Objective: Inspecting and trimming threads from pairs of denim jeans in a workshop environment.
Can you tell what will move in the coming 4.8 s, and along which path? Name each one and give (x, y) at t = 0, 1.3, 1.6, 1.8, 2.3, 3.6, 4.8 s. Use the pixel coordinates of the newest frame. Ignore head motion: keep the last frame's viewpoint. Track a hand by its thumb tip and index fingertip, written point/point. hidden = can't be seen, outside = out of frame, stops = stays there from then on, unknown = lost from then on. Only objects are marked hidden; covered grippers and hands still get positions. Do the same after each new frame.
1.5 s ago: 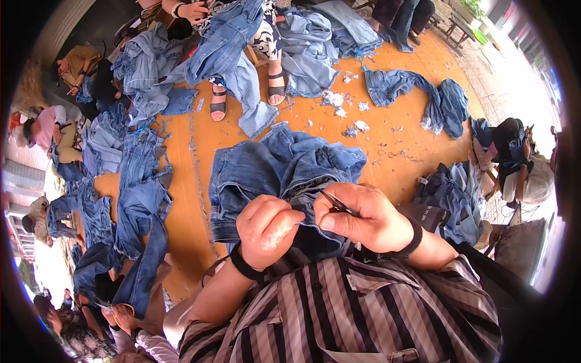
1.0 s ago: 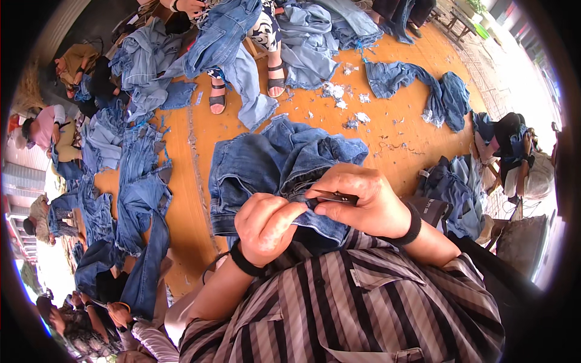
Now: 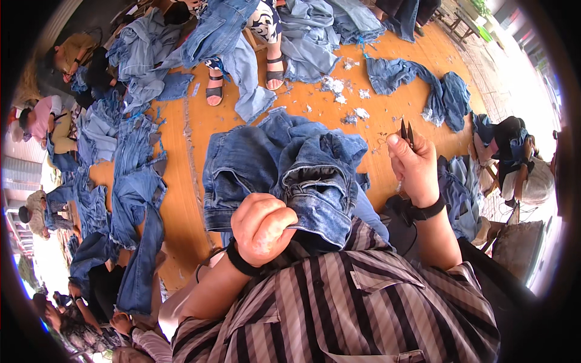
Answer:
blue denim jeans: (281, 168) (277, 164) (279, 163) (279, 164) (280, 162) (281, 165) (262, 165)
black thread snips: (408, 136) (332, 203) (344, 185) (345, 177) (341, 197) (343, 210) (375, 134)
left hand: (292, 216)/(293, 213) (298, 202)/(303, 192) (307, 204)/(306, 197) (310, 205)/(311, 202) (301, 206)/(301, 202) (302, 212)/(301, 215) (180, 168)/(182, 160)
right hand: (389, 138)/(392, 155) (322, 213)/(322, 191) (330, 196)/(328, 185) (330, 196)/(328, 188) (328, 206)/(319, 191) (336, 223)/(328, 203) (364, 138)/(358, 137)

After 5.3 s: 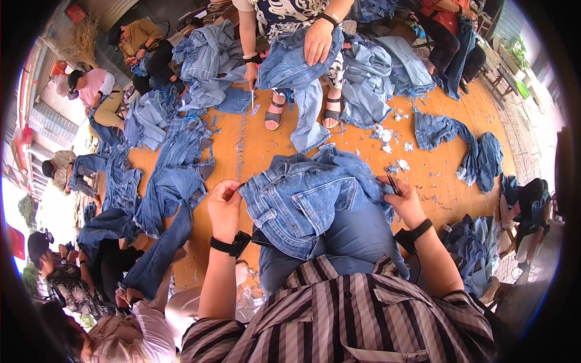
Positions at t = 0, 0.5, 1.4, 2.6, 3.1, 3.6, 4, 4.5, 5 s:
blue denim jeans: (304, 195) (308, 193) (307, 176) (310, 210) (308, 208) (303, 206) (305, 207) (311, 204) (313, 204)
black thread snips: (393, 184) (393, 182) (430, 171) (341, 208) (325, 218) (322, 205) (327, 194) (363, 229) (354, 235)
left hand: (240, 189)/(239, 186) (269, 217)/(273, 211) (233, 174)/(241, 165) (279, 253)/(283, 236) (290, 249)/(301, 225) (316, 244)/(311, 238) (316, 234)/(318, 215) (321, 230)/(318, 213) (322, 228)/(323, 211)
right hand: (384, 196)/(379, 180) (382, 191)/(383, 183) (417, 177)/(418, 172) (330, 217)/(327, 205) (316, 227)/(316, 219) (308, 214)/(309, 206) (312, 203)/(313, 194) (355, 238)/(350, 216) (347, 245)/(344, 225)

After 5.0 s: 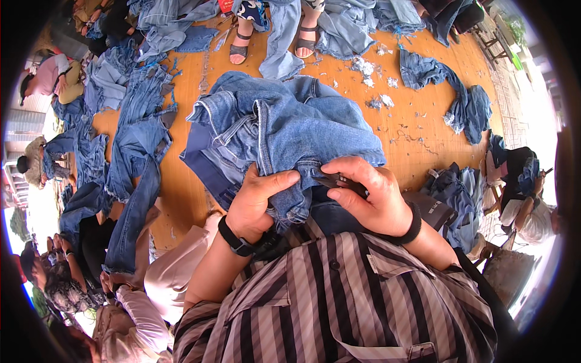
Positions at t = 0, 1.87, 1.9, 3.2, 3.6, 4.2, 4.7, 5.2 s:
blue denim jeans: (283, 141) (289, 143) (289, 143) (292, 145) (290, 144) (287, 141) (286, 128) (294, 130)
black thread snips: (340, 182) (340, 173) (340, 173) (354, 177) (350, 178) (350, 178) (359, 157) (366, 144)
left hand: (297, 173)/(298, 150) (314, 180)/(302, 191) (313, 182)/(300, 195) (307, 184)/(301, 161) (307, 186)/(306, 164) (310, 184)/(311, 163) (332, 196)/(337, 172) (332, 172)/(333, 166)
right hand: (331, 194)/(327, 169) (333, 181)/(337, 173) (333, 181)/(337, 173) (340, 182)/(338, 167) (338, 183)/(337, 168) (341, 185)/(344, 176) (348, 178)/(348, 178) (358, 163)/(362, 170)

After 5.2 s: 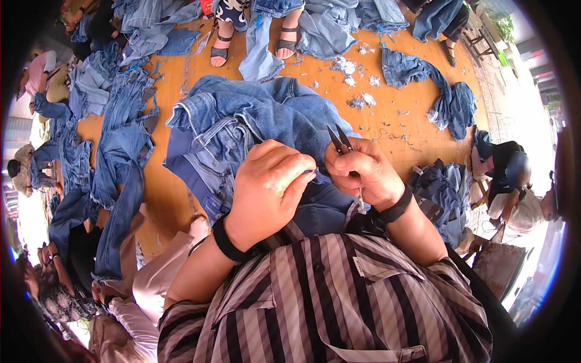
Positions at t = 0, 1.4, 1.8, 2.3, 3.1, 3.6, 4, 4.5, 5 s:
black thread snips: (342, 145) (338, 180) (337, 178) stops
right hand: (334, 164)/(339, 171) (329, 188)/(325, 170) (327, 187)/(325, 168) (326, 188)/(324, 170) (329, 182)/(322, 171) (327, 187)/(324, 169) stops

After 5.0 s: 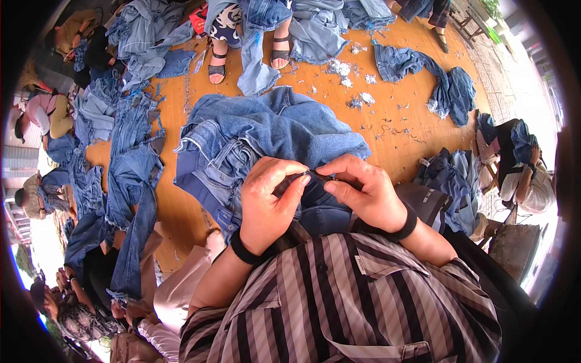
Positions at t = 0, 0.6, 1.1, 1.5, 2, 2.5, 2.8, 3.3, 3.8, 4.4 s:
black thread snips: (334, 178) (337, 170) (333, 186) (330, 187) (332, 185) (335, 179) (339, 171) (335, 180) (330, 180) (323, 182)
right hand: (327, 188)/(321, 172) (330, 184)/(326, 171) (328, 196)/(324, 176) (324, 196)/(321, 178) (328, 197)/(325, 177) (330, 189)/(327, 166) (333, 184)/(331, 162) (329, 191)/(326, 169) (327, 191)/(319, 172) (322, 190)/(314, 174)

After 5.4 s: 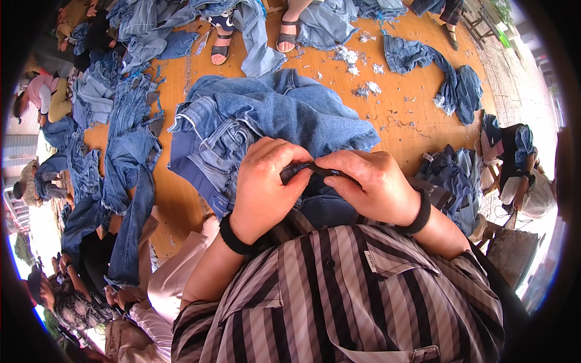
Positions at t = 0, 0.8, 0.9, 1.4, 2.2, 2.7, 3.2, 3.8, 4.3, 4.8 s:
blue denim jeans: (271, 129) (268, 130) (268, 129) (273, 129) (270, 140) (268, 136) (255, 181) (266, 160) (251, 133) (244, 129)
black thread snips: (330, 172) (356, 142) (357, 143) (348, 164) (386, 109) (375, 107) (460, 105) (310, 122) (310, 59) (247, 119)
left hand: (302, 168)/(302, 160) (306, 170)/(305, 161) (306, 170)/(305, 160) (301, 170)/(304, 159) (225, 172)/(227, 176) (232, 174)/(225, 173) (137, 203)/(131, 196) (216, 174)/(225, 161) (198, 131)/(212, 116) (197, 127)/(210, 115)
right hand: (330, 180)/(324, 163) (355, 158)/(353, 139) (357, 158)/(355, 140) (329, 178)/(330, 156) (371, 113)/(371, 112) (360, 114)/(364, 112) (434, 100)/(440, 90) (300, 130)/(291, 109) (297, 67)/(295, 55) (250, 125)/(247, 110)

